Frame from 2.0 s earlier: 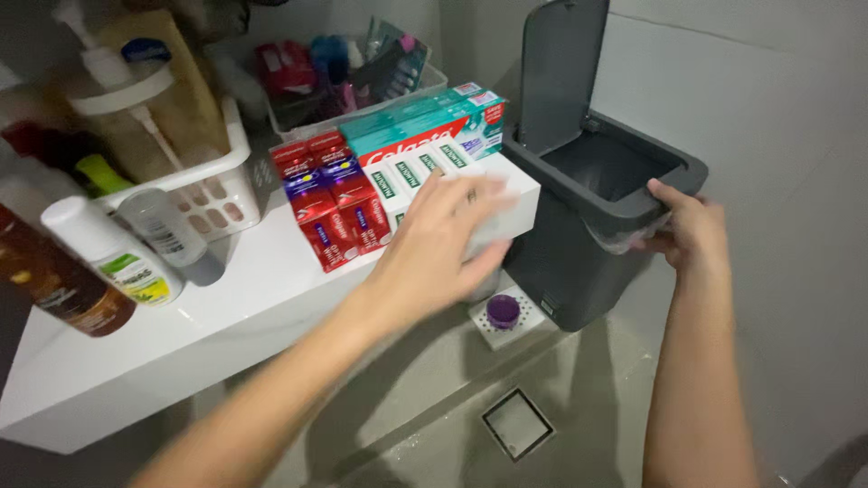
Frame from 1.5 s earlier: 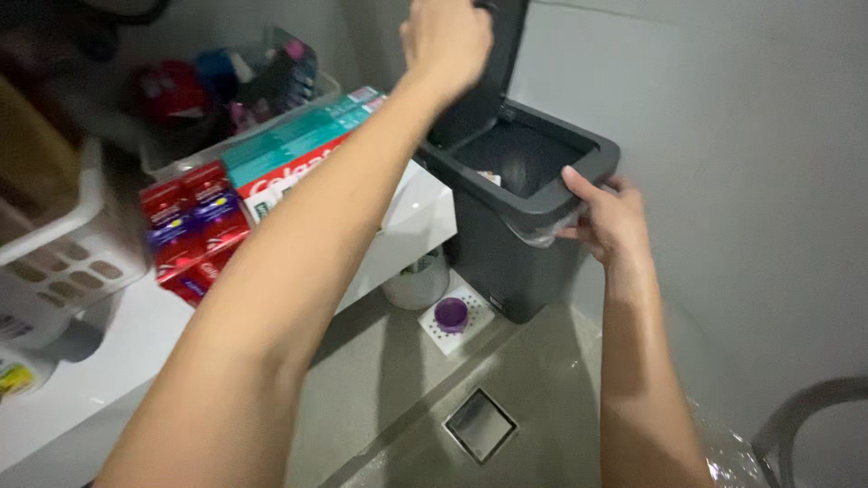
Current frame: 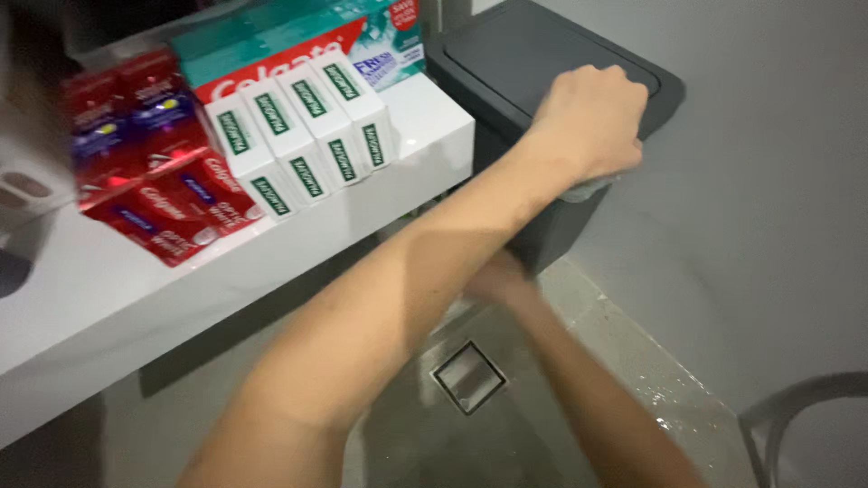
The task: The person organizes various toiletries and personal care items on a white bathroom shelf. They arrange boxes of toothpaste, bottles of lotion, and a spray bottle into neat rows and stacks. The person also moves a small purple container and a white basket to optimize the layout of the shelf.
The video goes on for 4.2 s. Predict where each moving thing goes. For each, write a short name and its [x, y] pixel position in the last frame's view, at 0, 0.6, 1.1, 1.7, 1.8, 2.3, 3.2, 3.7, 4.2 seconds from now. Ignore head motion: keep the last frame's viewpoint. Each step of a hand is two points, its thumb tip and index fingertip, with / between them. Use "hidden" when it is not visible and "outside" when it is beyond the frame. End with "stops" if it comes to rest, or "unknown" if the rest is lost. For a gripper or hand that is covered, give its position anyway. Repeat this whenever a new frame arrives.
dark gray lidded trash bin: [542, 129] [533, 125] [551, 158] [541, 180] stops
purple container on white perforated tray: hidden hidden [701, 236] [603, 67] [606, 66] [597, 57] [611, 61] [584, 148] [584, 148]
left hand: [621, 140]/[613, 124] [627, 134]/[609, 111] [618, 87]/[618, 83] [589, 21]/[576, 35] [579, 24]/[580, 34] [573, 10]/[562, 27] [563, 19]/[544, 15] [550, 13]/[535, 8] [402, 252]/[388, 244]
right hand: [447, 290]/[470, 275] [435, 299]/[460, 249] [668, 286]/[683, 190] [576, 119]/[639, 50] [573, 116]/[639, 45] [564, 109]/[638, 31] [585, 121]/[699, 11] outside [471, 295]/[468, 292]

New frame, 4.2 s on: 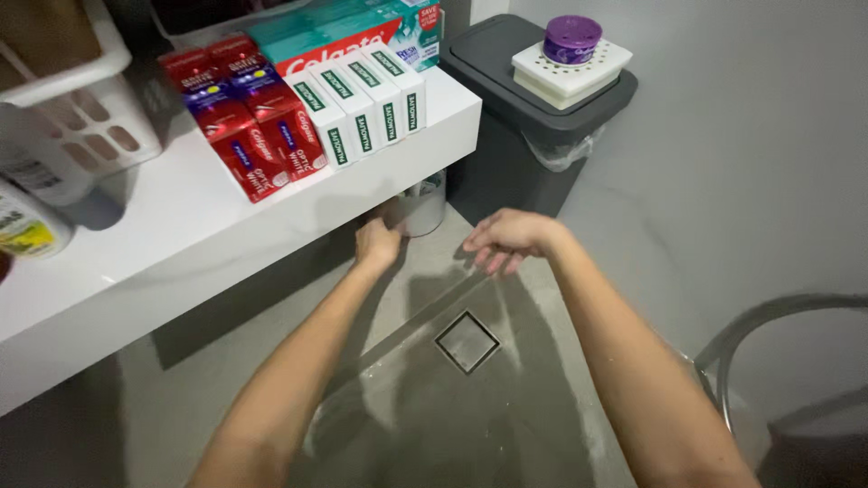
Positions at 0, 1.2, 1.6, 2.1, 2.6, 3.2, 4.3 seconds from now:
left hand: [405, 225]/[391, 220] [367, 202]/[363, 207] [388, 198]/[386, 200] [389, 190]/[381, 196] [395, 228]/[367, 226] [321, 300]/[320, 293] [362, 267]/[369, 262]
right hand: [471, 242]/[468, 244] [459, 245]/[466, 240] [458, 243]/[464, 238] [462, 253]/[468, 245] [467, 251]/[472, 247] [452, 272]/[458, 257] [466, 296]/[471, 283]

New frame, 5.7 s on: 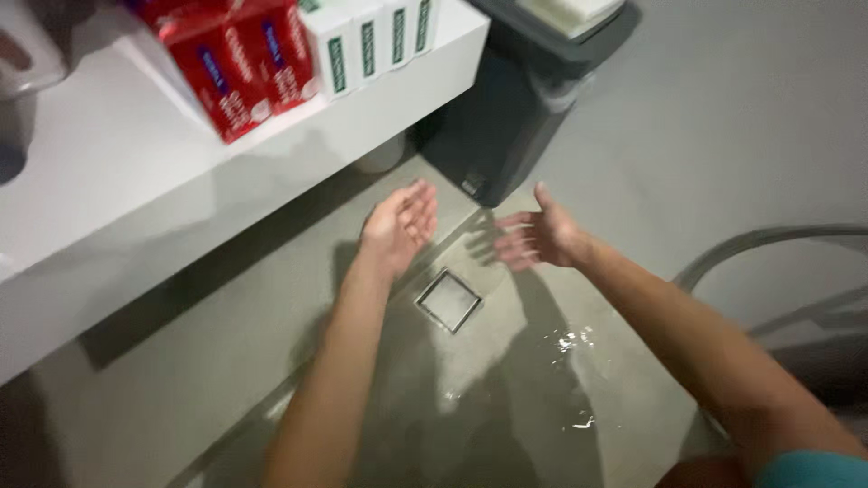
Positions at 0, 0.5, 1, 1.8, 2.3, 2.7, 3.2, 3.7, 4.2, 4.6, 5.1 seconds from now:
red Colgate toothpaste pack: [233, 61] [233, 61] [233, 61] outside outside outside outside outside outside stops
white Palmolive soap box pack: [369, 38] [369, 38] [369, 38] [352, 20] [345, 22] [345, 26] [347, 34] [323, 12] [330, 7] [319, 3] [315, 3]
left hand: [409, 187]/[420, 182] [432, 160]/[446, 157] [151, 43]/outside [326, 80]/outside [293, 46]/outside [275, 51]/outside [231, 48]/outside [188, 77]/outside [293, 63]/outside [289, 49]/outside outside
right hand: [537, 181]/[496, 228] [513, 91]/[486, 111] [360, 56]/outside outside outside outside outside outside [364, 43]/outside [372, 33]/outside outside

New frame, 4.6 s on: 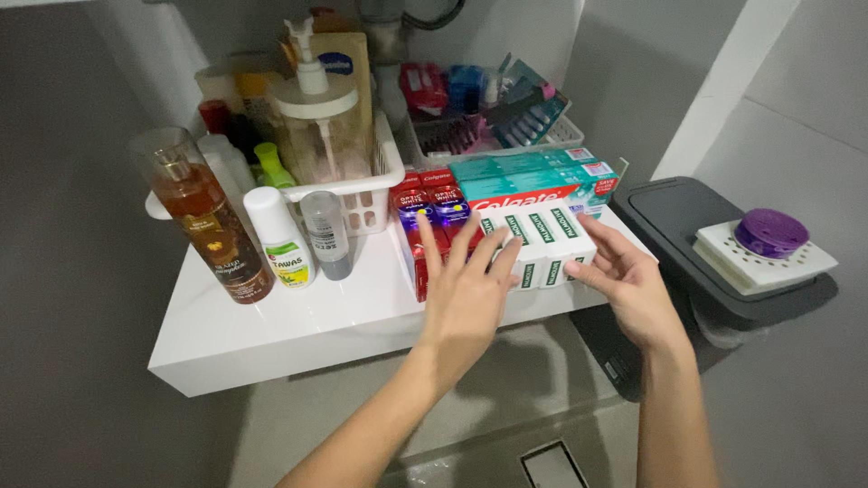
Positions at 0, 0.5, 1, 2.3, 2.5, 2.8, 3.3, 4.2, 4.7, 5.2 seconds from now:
red Colgate toothpaste pack: [434, 221] [434, 221] [434, 221] [434, 221] [434, 221] [434, 221] [434, 221] [434, 254] [432, 268] [428, 301]
left hand: [514, 281]/[515, 243] [496, 264]/[486, 218] [132, 148]/[144, 152] [150, 164]/[159, 165] [149, 169]/[159, 168] [139, 164]/[152, 168] [179, 158]/[173, 134] [468, 283]/[472, 210] [470, 287]/[468, 215] [508, 289]/[530, 244]
right hand: [569, 270]/[578, 217] [585, 251]/[590, 211] [604, 124]/[606, 115] [546, 144]/[571, 121] [549, 143]/[579, 120] [571, 122]/[593, 105] [712, 205]/[689, 183] [529, 284]/[570, 211] [528, 285]/[566, 212] [560, 278]/[570, 219]

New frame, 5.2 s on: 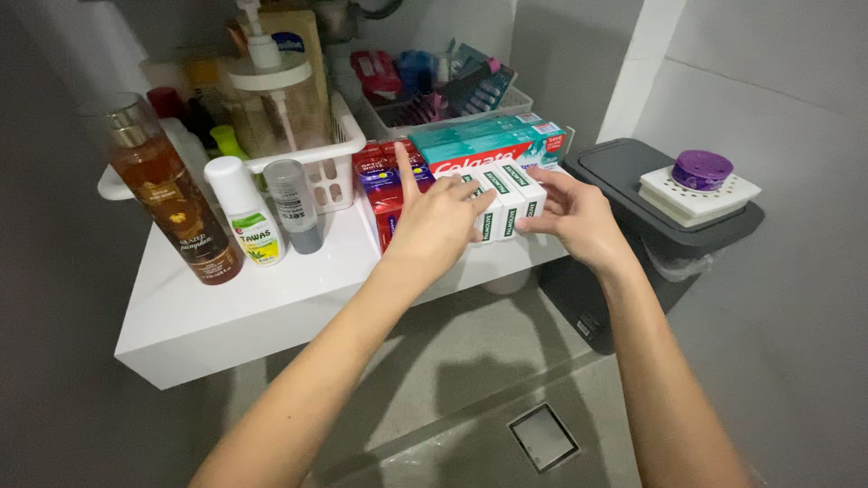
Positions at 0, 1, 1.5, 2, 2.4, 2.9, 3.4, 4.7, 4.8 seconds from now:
red Colgate toothpaste pack: [391, 190] [391, 190] [402, 200] [405, 198] [408, 197] [390, 207] stops
white Palmolive soap box pack: [498, 199] [499, 204] [496, 201] [495, 201] [479, 193] stops
amber body mist spray bottle: [172, 194] [172, 194] [172, 194] [172, 194] [172, 194] [172, 194] [172, 194] [131, 194] [130, 190]
gray translucent roll-on bottle: [293, 206] [293, 206] [293, 206] [293, 206] [293, 206] [293, 206] [293, 206] [258, 206] [256, 203]
left hand: [475, 242]/[491, 197] [416, 168]/[405, 148] [424, 232]/[379, 170] [421, 229]/[380, 182] [421, 222]/[373, 169] [472, 266]/[434, 192] [370, 177]/[348, 105] [142, 190]/[90, 131] [139, 188]/[91, 128]
right hand: [521, 226]/[525, 174] [559, 195]/[564, 167] [550, 180]/[532, 182] [549, 180]/[530, 184] [560, 169]/[540, 175] [495, 206]/[494, 175] [462, 216]/[460, 184] [252, 201]/[250, 158] [255, 200]/[249, 163]

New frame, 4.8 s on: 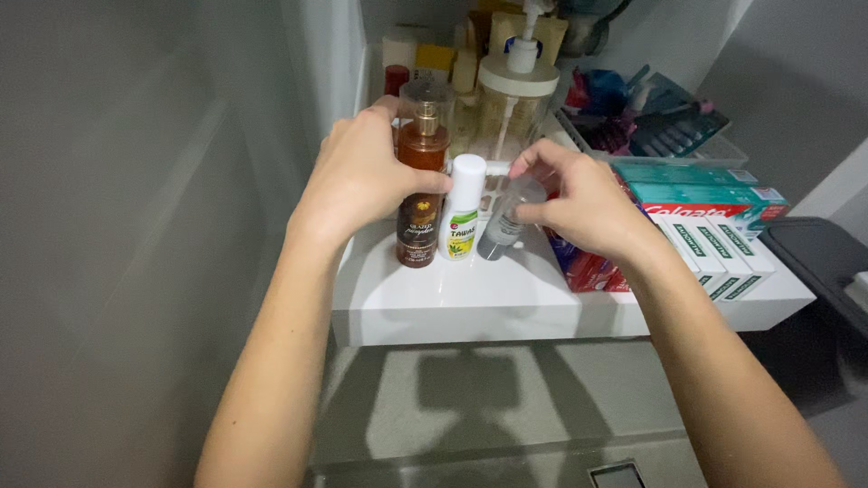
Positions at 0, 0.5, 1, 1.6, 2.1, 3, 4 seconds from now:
amber body mist spray bottle: [422, 180] [355, 106] [387, 133] [385, 139] [384, 145] [400, 148] [384, 157]
white Tawas roll-on bottle: [462, 210] [462, 210] [462, 210] [462, 210] [462, 210] [461, 121] [469, 154]
gray translucent roll-on bottle: [510, 217] [517, 81] [456, 125] hidden hidden hidden hidden
left hand: [444, 184]/[411, 116] [379, 113]/[341, 38] [377, 134]/[322, 33] [377, 139]/[322, 47] [389, 140]/[338, 51] [413, 144]/[363, 60] [406, 153]/[348, 69]
right hand: [518, 216]/[518, 178] [533, 91]/[529, 35] [460, 113]/[455, 71] [433, 151]/[436, 120] [472, 204]/[460, 163] [443, 105]/[452, 68] [466, 135]/[461, 102]

